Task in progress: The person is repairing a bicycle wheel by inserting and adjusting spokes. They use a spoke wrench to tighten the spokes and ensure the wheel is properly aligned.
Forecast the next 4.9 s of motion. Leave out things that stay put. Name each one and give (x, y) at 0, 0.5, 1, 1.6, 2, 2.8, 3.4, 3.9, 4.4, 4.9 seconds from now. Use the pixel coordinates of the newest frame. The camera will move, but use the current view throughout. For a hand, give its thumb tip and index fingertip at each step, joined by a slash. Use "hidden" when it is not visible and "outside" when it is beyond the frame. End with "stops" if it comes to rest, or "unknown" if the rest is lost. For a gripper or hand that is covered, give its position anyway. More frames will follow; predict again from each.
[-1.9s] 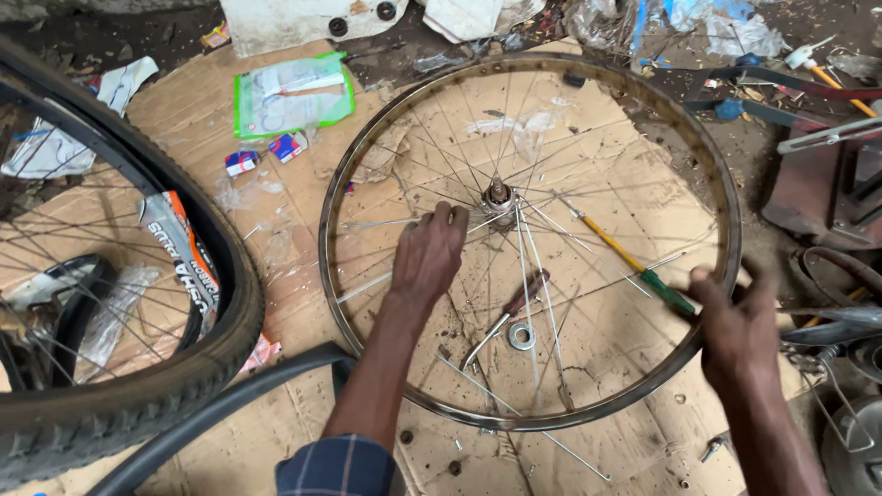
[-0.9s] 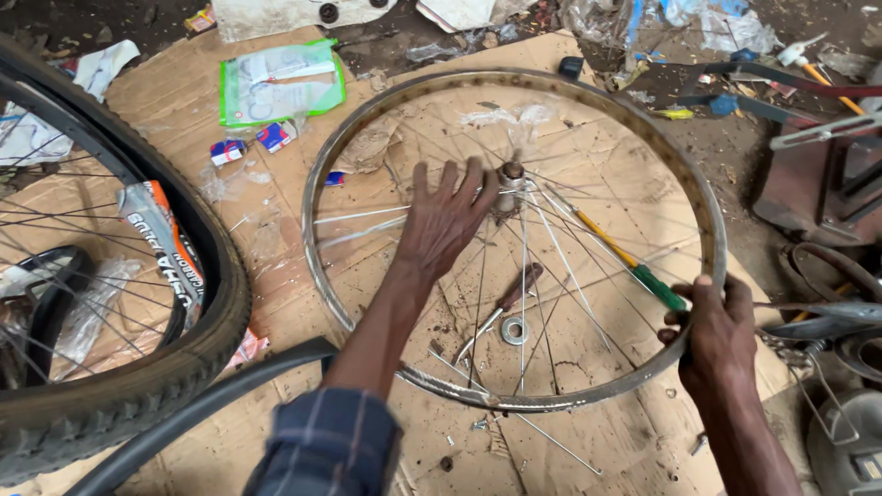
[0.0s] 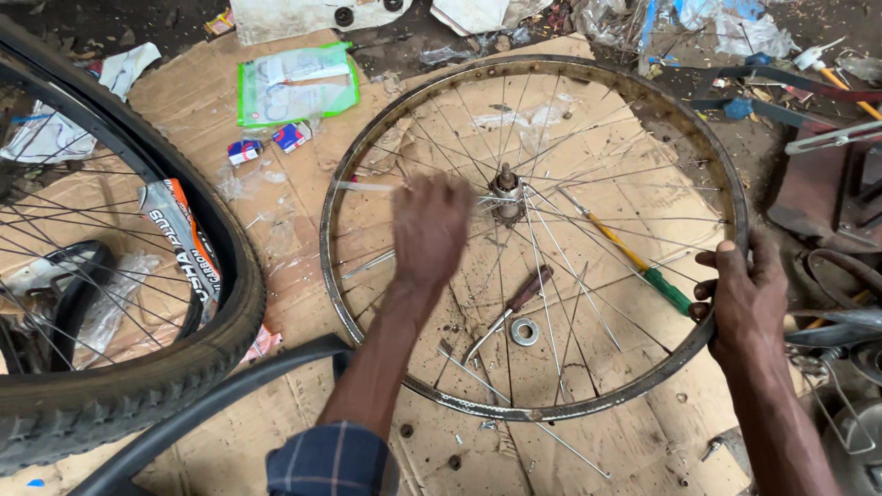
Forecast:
bicycle wheel with rusty rim and no tire: (532, 237) (527, 240) (528, 240) (528, 234) (533, 240) (512, 238) (514, 230) (515, 233) (532, 232) (526, 233)
left hand: (455, 201)/(455, 190) (454, 227)/(455, 206) (465, 223)/(460, 215) (527, 250)/(463, 233) (521, 243)/(485, 249) (558, 245)/(536, 275) (604, 282)/(593, 270) (694, 313)/(683, 316) (731, 294)/(711, 299) (722, 297)/(699, 310)
right hand: (725, 246)/(733, 230) (698, 306)/(715, 303) (705, 304)/(720, 298) (709, 296)/(725, 274) (716, 288)/(724, 266) (718, 225)/(733, 197) (717, 198)/(729, 175) (718, 308)/(697, 304) (555, 340)/(544, 300) (545, 323)/(540, 305)

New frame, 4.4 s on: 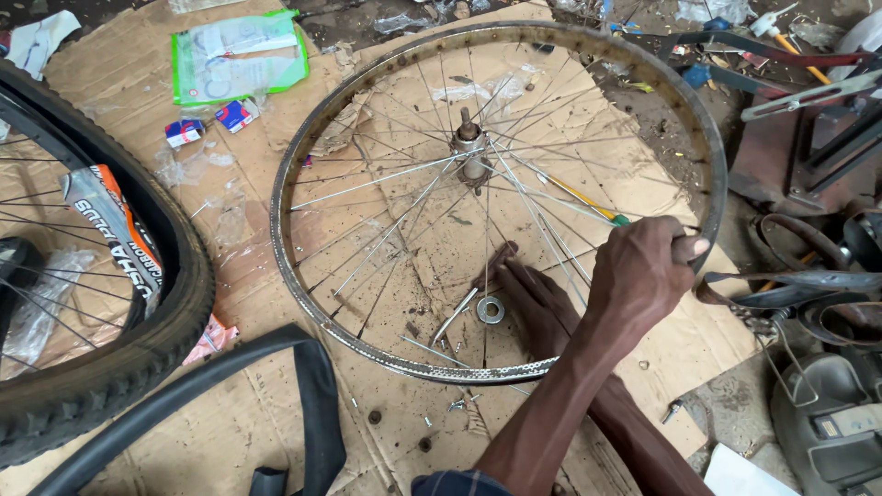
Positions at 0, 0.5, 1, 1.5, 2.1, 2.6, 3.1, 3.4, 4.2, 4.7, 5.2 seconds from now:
bicycle wheel with rusty rim and no tire: (496, 201) (490, 203) (469, 209) (471, 206) (465, 203) (464, 200) (467, 198) (469, 198) (485, 197) (478, 196) (474, 194)
left hand: (693, 257)/(673, 263) (684, 260)/(662, 274) (659, 294)/(646, 288) (638, 312)/(637, 288) (635, 312)/(628, 289) (637, 318)/(628, 284) (629, 312)/(627, 292) (623, 314)/(626, 291) (646, 294)/(644, 272) (636, 286)/(645, 259) (639, 284)/(642, 249)
right hand: (522, 312)/(511, 272) (512, 296)/(506, 278) (677, 355)/(671, 346) (679, 306)/(679, 297) (660, 315)/(668, 312) (658, 317)/(669, 314) (651, 314)/(662, 308) (647, 314)/(654, 305) (657, 311)/(665, 298) (652, 311)/(666, 294) (648, 304)/(658, 294)

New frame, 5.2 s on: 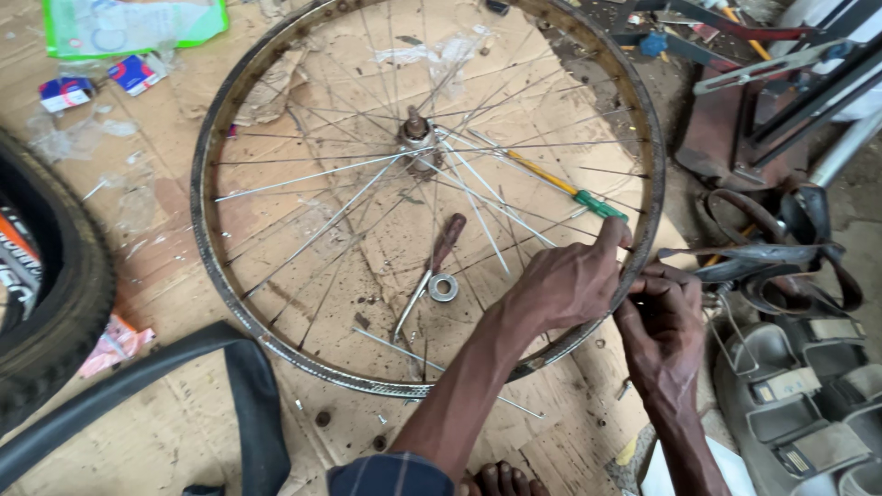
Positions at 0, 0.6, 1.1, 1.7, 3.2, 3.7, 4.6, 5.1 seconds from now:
bicycle wheel with rusty rim and no tire: (427, 180) (431, 184) (417, 146) (406, 141) (405, 144) (394, 143) stops
green and yellow screwdriver: (565, 186) (565, 186) (522, 162) (566, 128) (581, 113) stops
left hand: (605, 279)/(608, 242) (607, 273)/(613, 226) (610, 212)/(618, 182) (572, 205)/(584, 158) (544, 213)/(537, 215) (517, 272)/(524, 258) (518, 268)/(534, 254) (524, 262)/(538, 248)
right hand: (615, 301)/(626, 290) (644, 277)/(637, 270) (540, 192)/(535, 160) (480, 102)/(477, 102) (599, 238)/(593, 232) (591, 247)/(591, 241) (595, 291)/(595, 287) (802, 376)/(805, 380)

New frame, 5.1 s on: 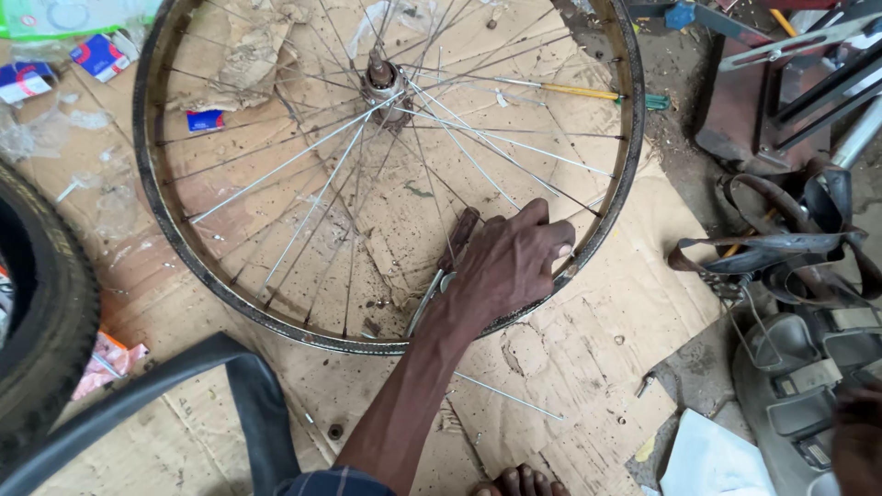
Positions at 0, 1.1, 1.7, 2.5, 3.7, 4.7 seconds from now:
right hand: (836, 371)/(839, 375) (601, 269)/(601, 258) (590, 268)/(599, 263) (579, 264)/(585, 257) (581, 258)/(585, 251) (588, 260)/(587, 257)

